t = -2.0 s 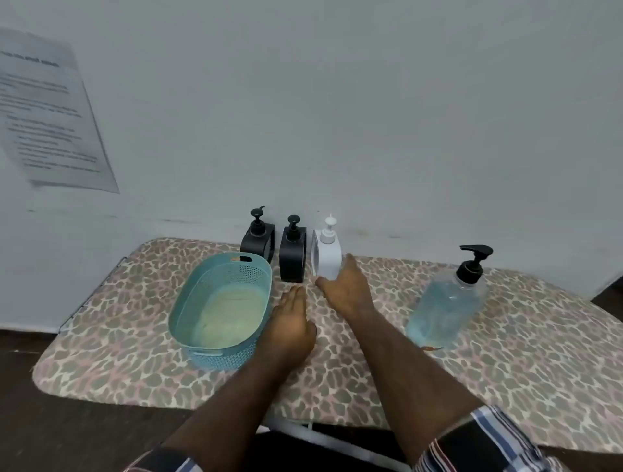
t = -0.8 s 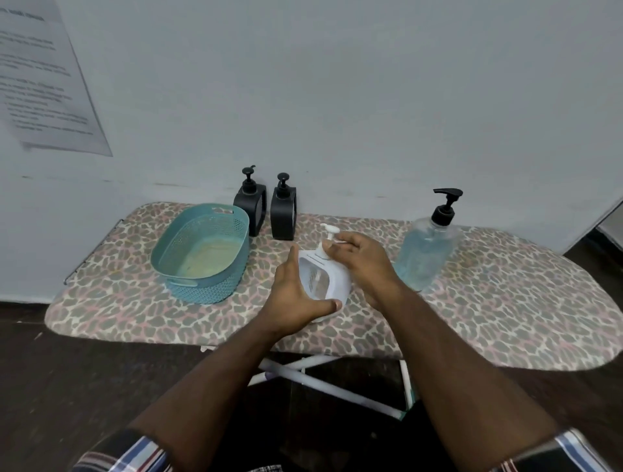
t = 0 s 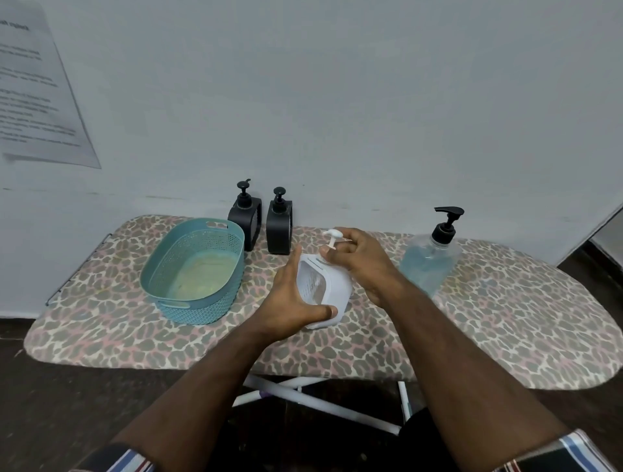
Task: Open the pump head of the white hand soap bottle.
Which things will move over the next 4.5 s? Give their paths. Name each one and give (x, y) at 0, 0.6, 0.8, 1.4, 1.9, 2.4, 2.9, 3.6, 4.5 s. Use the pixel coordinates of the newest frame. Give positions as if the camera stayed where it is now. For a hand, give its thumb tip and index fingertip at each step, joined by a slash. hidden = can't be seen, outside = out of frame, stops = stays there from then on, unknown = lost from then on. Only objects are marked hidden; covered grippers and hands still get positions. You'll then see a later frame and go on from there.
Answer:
white square soap bottle: (324, 287) (326, 278) (326, 275) (324, 275) (319, 275) (318, 283) (314, 281) (308, 286) (312, 287)
white pump head: (333, 240) (336, 228) (338, 225) (333, 225) (325, 231) (322, 231) (322, 234) (346, 241) (357, 287)
left hand: (333, 309)/(296, 246) (336, 298)/(298, 241) (336, 296)/(298, 237) (336, 298)/(296, 235) (338, 300)/(287, 240) (310, 284)/(299, 263) (303, 285)/(291, 264) (296, 300)/(286, 269) (297, 300)/(289, 271)
right hand: (319, 253)/(328, 235) (323, 243)/(332, 221) (319, 242)/(334, 219) (318, 237)/(340, 217) (317, 250)/(323, 239) (316, 248)/(319, 241) (316, 249)/(320, 231) (357, 245)/(361, 242) (357, 294)/(362, 291)

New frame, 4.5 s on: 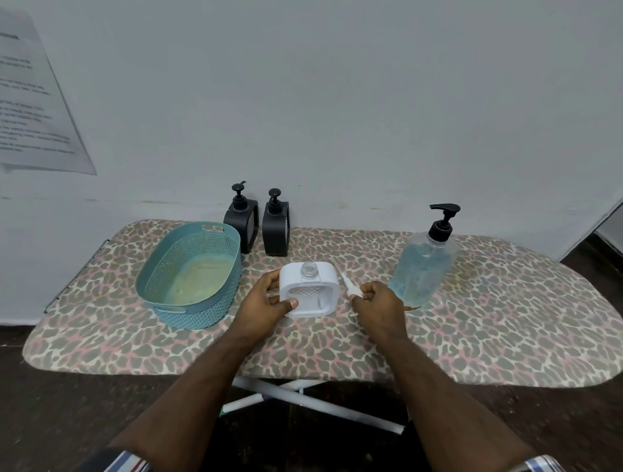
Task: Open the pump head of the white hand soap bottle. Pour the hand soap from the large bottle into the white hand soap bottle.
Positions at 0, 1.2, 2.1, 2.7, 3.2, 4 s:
white pump head: (352, 288) (346, 286) (382, 296) stops
large clear soap bottle: (422, 271) (422, 271) (424, 272) (408, 271) (399, 268) (399, 268)
black pump head with long tube: (443, 222) (443, 222) (442, 220) (425, 215) (410, 212) (414, 213)
left hand: (295, 303)/(286, 273) (309, 303)/(283, 264) (427, 280)/(408, 241) (424, 262)/(401, 231) (407, 259)/(389, 231) (409, 258)/(388, 230)
right hand: (355, 294)/(360, 292) (352, 289)/(359, 277) (430, 231)/(450, 219) (410, 227)/(422, 217) (398, 228)/(404, 220) (399, 229)/(410, 198)

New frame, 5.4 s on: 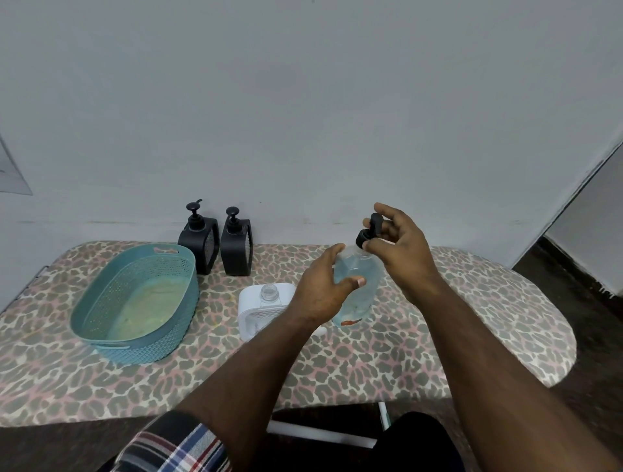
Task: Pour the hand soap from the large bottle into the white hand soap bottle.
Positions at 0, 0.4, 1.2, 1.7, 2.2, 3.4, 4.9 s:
black pump head with long tube: (370, 231) (395, 201) (460, 176) (443, 173) (511, 174) (396, 315) (392, 338)
left hand: (366, 277)/(347, 248) (365, 277)/(348, 248) (364, 278)/(345, 246) (363, 277)/(345, 245) (362, 276)/(344, 244) (362, 278)/(346, 245) (264, 331)/(247, 293)
right hand: (364, 242)/(374, 207) (377, 210)/(392, 189) (443, 173)/(465, 160) (417, 179)/(441, 156) (491, 169)/(515, 157) (388, 313)/(399, 314) (324, 302)/(361, 256)

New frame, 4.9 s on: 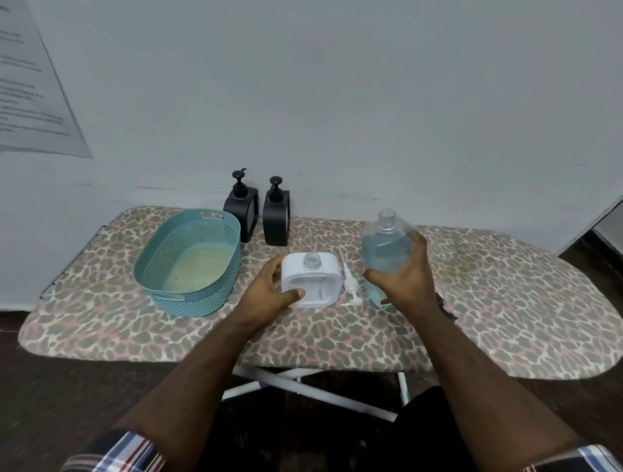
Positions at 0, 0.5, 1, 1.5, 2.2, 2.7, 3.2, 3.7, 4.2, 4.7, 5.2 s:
white square soap bottle: (311, 279) (313, 266) (313, 260) (306, 249) (307, 242) (316, 240) stops
large clear soap bottle: (386, 255) (372, 227) (364, 218) (364, 212) (367, 208) (374, 199) stops
left hand: (305, 295)/(288, 259) (299, 275)/(295, 243) (301, 271)/(294, 234) (300, 258)/(287, 221) (303, 251)/(289, 216) (308, 251)/(294, 213) stops
right hand: (364, 272)/(405, 229) (364, 262)/(387, 201) (363, 251)/(376, 183) (366, 245)/(374, 177) (367, 239)/(377, 174) (375, 230)/(381, 164) (375, 227)/(381, 162) (376, 225)/(378, 161) (381, 223)/(381, 159) stops

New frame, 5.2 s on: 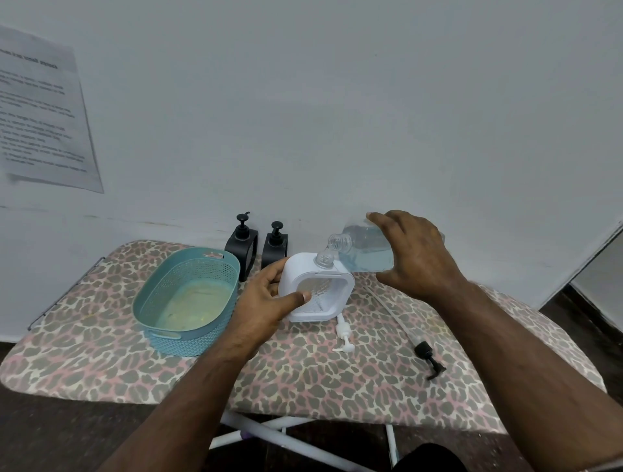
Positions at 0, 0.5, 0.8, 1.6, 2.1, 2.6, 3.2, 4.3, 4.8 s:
white square soap bottle: (316, 287) (316, 287) (315, 287) (314, 287) (314, 287) (314, 287) (314, 288) (318, 284) (302, 313)
large clear soap bottle: (368, 246) (368, 246) (367, 247) (368, 247) (368, 247) (368, 248) (366, 248) (370, 243) (379, 294)
left hand: (311, 296)/(298, 260) (311, 296)/(297, 261) (309, 295)/(298, 261) (309, 296)/(296, 261) (308, 297)/(296, 261) (307, 298)/(296, 263) (307, 298)/(294, 263) (310, 295)/(296, 260) (293, 323)/(281, 297)
right hand: (375, 271)/(375, 215) (376, 271)/(373, 214) (376, 271)/(373, 215) (375, 272)/(372, 215) (377, 272)/(372, 215) (377, 272)/(371, 217) (376, 273)/(371, 216) (362, 277)/(382, 216) (359, 302)/(397, 271)

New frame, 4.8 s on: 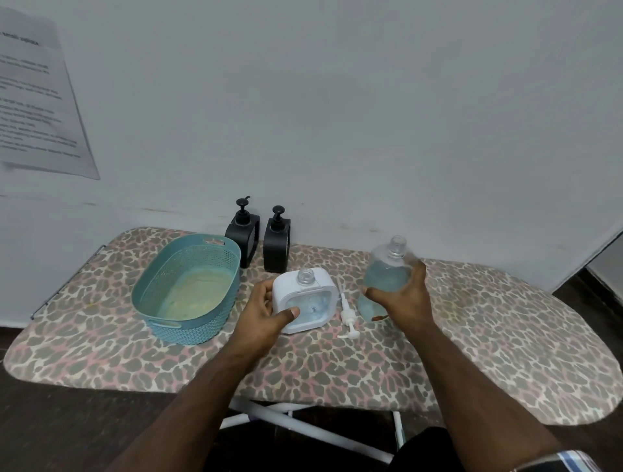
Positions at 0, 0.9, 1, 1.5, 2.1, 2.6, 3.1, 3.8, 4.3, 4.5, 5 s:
white square soap bottle: (306, 301) (309, 309) (310, 309) (310, 294) (313, 267) stops
large clear soap bottle: (386, 280) (386, 278) (386, 278) (378, 251) (365, 217) (362, 221) stops
left hand: (296, 311)/(284, 284) (300, 321)/(288, 294) (300, 320)/(289, 294) (305, 300)/(291, 272) (300, 274)/(291, 242) stops
right hand: (365, 290)/(404, 257) (370, 297)/(406, 260) (366, 294)/(406, 260) (360, 275)/(395, 226) (366, 250)/(380, 185) (372, 249)/(374, 185) (376, 248)/(373, 185) (375, 247)/(373, 185) (377, 248)/(373, 184) (377, 247)/(375, 185) (371, 251)/(373, 188)

